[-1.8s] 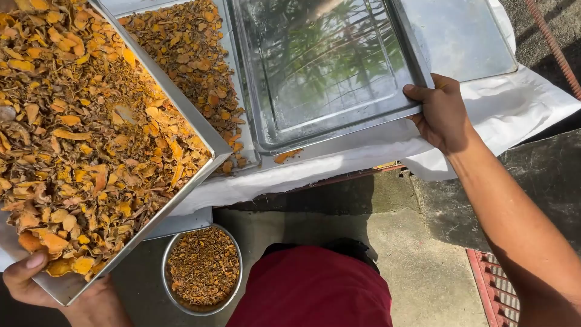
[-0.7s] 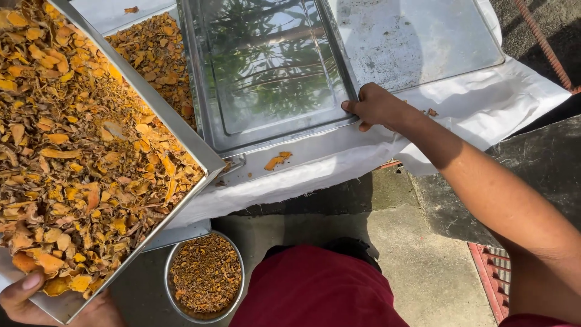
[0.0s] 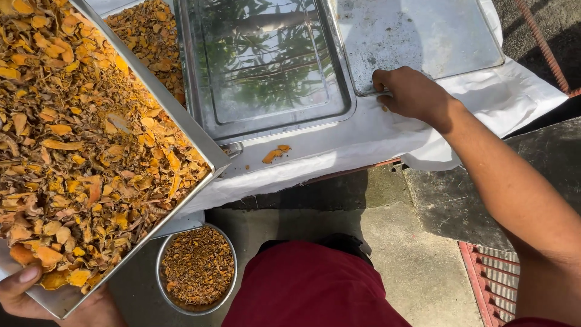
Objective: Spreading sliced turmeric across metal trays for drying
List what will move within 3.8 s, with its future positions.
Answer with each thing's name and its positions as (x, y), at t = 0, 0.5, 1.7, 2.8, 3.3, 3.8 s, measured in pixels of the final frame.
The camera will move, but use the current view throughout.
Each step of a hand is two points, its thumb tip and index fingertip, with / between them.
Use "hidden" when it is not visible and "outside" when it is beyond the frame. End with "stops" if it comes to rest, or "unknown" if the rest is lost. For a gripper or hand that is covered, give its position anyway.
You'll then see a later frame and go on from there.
deep square metal pan of turmeric slices: (73, 150) (76, 140) (203, 132) (247, 110) (244, 121) (237, 122)
dull stained flat metal tray: (413, 25) (411, 26) (438, 37) stops
flat metal tray covered with turmeric slices: (153, 41) (153, 41) (153, 41) (93, 118) (92, 120) (83, 121)
left hand: (32, 261)/(11, 234) (33, 261)/(2, 211) (52, 178)/(54, 205) (87, 158)/(93, 158) (61, 157)/(63, 163) (60, 149)/(65, 156)
right hand: (384, 100)/(382, 92) (383, 110)/(386, 115) (330, 165)/(312, 116) (363, 160)/(363, 160) (354, 169)/(338, 126) (345, 168)/(336, 124)

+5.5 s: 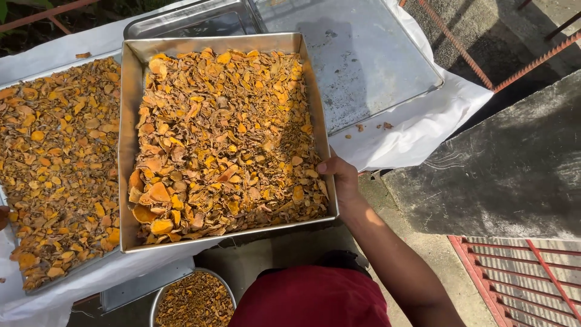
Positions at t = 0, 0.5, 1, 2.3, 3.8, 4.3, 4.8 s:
deep square metal pan of turmeric slices: (227, 144) (227, 143) (228, 142) (127, 181) hidden hidden (7, 207)
right hand: (323, 171)/(310, 136) (320, 171)/(308, 133) (311, 169)/(304, 124) (283, 148)/(268, 138) (288, 151)/(275, 143) (287, 151)/(272, 142) (286, 151)/(272, 146)

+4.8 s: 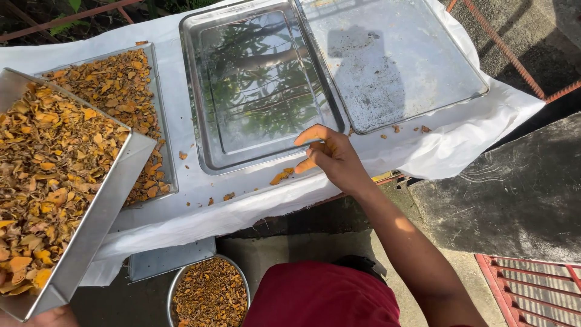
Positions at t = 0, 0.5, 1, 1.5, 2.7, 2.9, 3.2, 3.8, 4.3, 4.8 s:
deep square metal pan of turmeric slices: (45, 186) (182, 169) (222, 178) (221, 181) (225, 182) (225, 180) (225, 184) (224, 185) (232, 185) (257, 169)
left hand: (4, 269)/outside (115, 238)/(114, 201) (152, 245)/(154, 205) (159, 244)/(151, 212) (156, 241)/(150, 189) (158, 241)/(152, 193) (156, 238)/(154, 190) (155, 239)/(154, 193) (166, 240)/(164, 218) (189, 215)/(189, 205)
right hand: (311, 151)/(296, 145) (263, 154)/(247, 133) (213, 179)/(199, 130) (209, 183)/(188, 142) (164, 134)/(129, 115) (162, 142)/(115, 119) (203, 201)/(172, 159) (221, 183)/(200, 156) (231, 175)/(202, 154) (271, 143)/(240, 133)

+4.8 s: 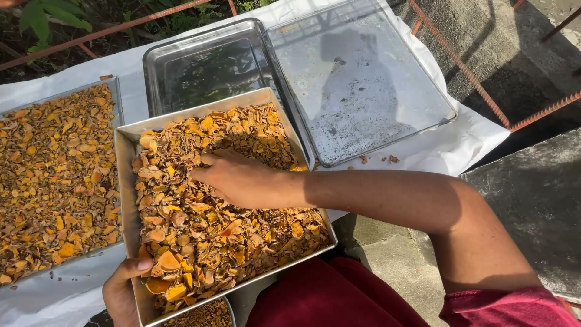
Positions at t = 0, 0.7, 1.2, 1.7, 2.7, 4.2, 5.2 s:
deep square metal pan of turmeric slices: (222, 207) (223, 204) (222, 203) (105, 199) (75, 190) (132, 202) (176, 199)
left hand: (147, 265)/(147, 254) (151, 264)/(149, 212) (148, 264)/(153, 220) (23, 266)/(37, 224) (16, 241)/(30, 236) (56, 266)/(60, 228) (93, 251)/(111, 209)
right hand: (224, 190)/(191, 181) (215, 206)/(195, 181) (212, 207)/(187, 189) (241, 145)/(220, 118) (307, 156)/(295, 137) (297, 164)/(285, 150) (180, 205)/(160, 182)

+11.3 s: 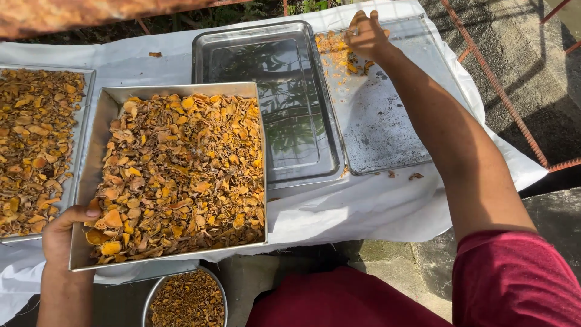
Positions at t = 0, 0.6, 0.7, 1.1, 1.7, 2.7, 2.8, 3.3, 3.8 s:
deep square metal pan of turmeric slices: (177, 174) (81, 147) (82, 145) (99, 142) stops
handful of turmeric slices: (350, 50) (323, 35) stops
left hand: (92, 212)/(105, 188) (4, 184)/(15, 167) (1, 180)/(10, 159) (33, 155)/(32, 174) (82, 213)/(69, 203) (91, 235)/(99, 219) stops
right hand: (341, 35)/(348, 23) (316, 80)/(324, 76) (309, 96)/(322, 92) (313, 119)/(312, 113) (123, 172)/(112, 150) (101, 194)/(102, 163) (110, 196)/(105, 167) (116, 185)/(117, 172) (112, 189)/(106, 163)

